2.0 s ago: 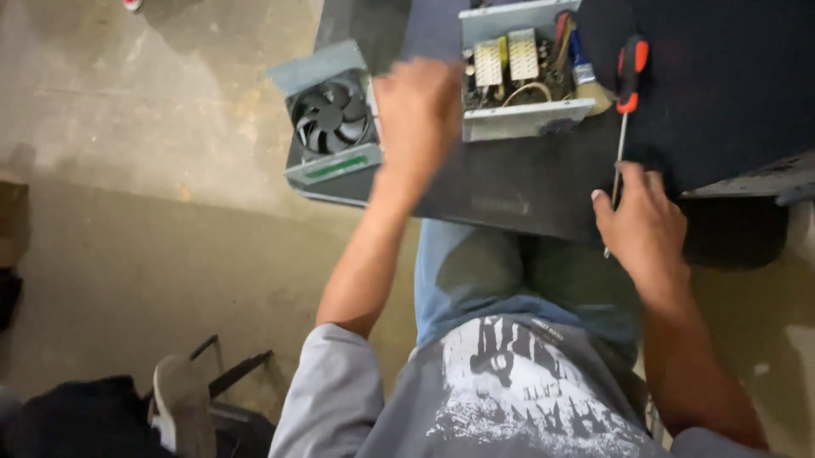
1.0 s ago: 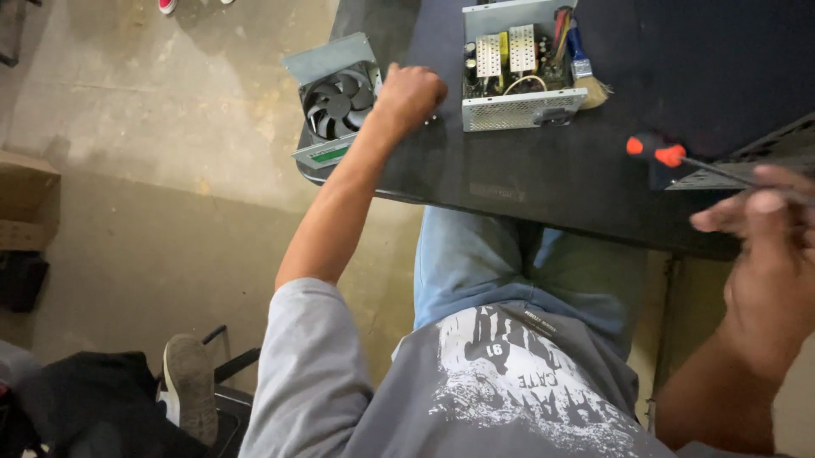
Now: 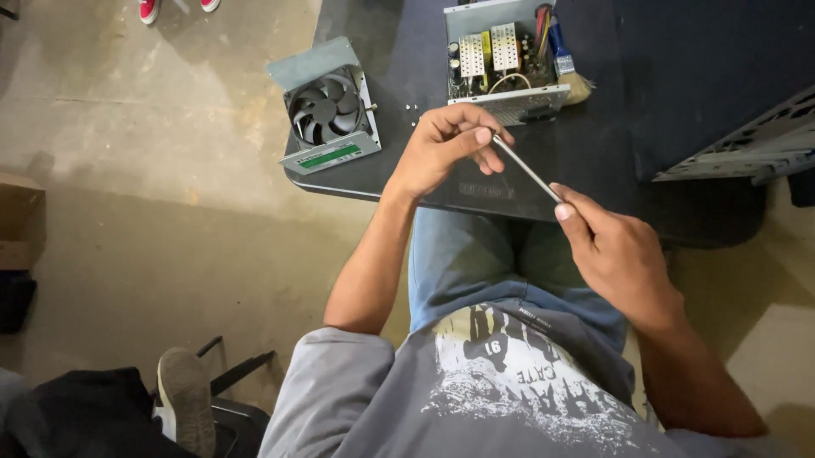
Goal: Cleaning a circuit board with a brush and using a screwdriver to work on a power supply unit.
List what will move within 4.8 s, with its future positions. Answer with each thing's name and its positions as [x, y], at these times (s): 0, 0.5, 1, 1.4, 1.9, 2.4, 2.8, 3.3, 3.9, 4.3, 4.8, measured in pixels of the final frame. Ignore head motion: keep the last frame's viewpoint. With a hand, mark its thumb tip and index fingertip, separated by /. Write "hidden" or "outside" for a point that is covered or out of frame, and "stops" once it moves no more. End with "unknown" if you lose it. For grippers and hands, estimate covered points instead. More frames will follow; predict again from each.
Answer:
long screwdriver with orange and black handle: [583, 220] [590, 223] [588, 228] [576, 237] [583, 233] [575, 227] [573, 218] stops
small silver screw: [494, 135] [505, 139] [507, 144] [540, 138] [563, 131] [557, 122] [558, 115] [562, 114] hidden hidden hidden
left hand: [492, 134]/[500, 135] [503, 136]/[510, 141] [505, 143]/[509, 146] [533, 138]/[542, 134] [535, 112]/[531, 68] [532, 116]/[541, 85] stops
right hand: [565, 214]/[557, 187] [572, 213]/[561, 193] [567, 217]/[571, 209] [570, 218]/[560, 222] [575, 207]/[571, 220] [568, 195]/[561, 208] [568, 189]/[560, 200] stops

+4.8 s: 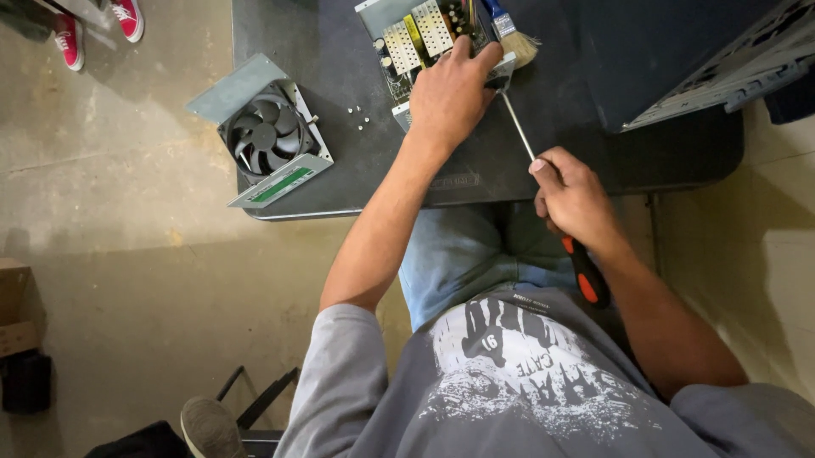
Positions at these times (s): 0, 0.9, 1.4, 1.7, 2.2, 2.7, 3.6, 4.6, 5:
long screwdriver with orange and black handle: [551, 196] [554, 194] [552, 193] [552, 194] [557, 195] [562, 182] [583, 176] [577, 175] [570, 175]
right hand: [537, 165]/[534, 180] [540, 162]/[537, 177] [541, 162]/[533, 175] [538, 161]/[532, 173] [539, 158]/[531, 172] [541, 150]/[547, 159] [558, 148]/[554, 133] [550, 144]/[546, 129] [543, 151]/[551, 137]

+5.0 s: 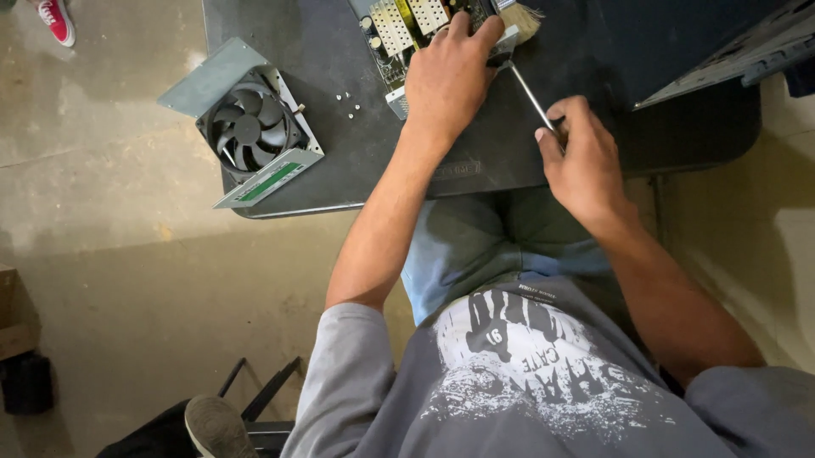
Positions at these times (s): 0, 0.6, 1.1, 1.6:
right hand: [544, 135]/[552, 121] [539, 122]/[537, 124] [529, 111]/[530, 116] [533, 107]/[526, 118]

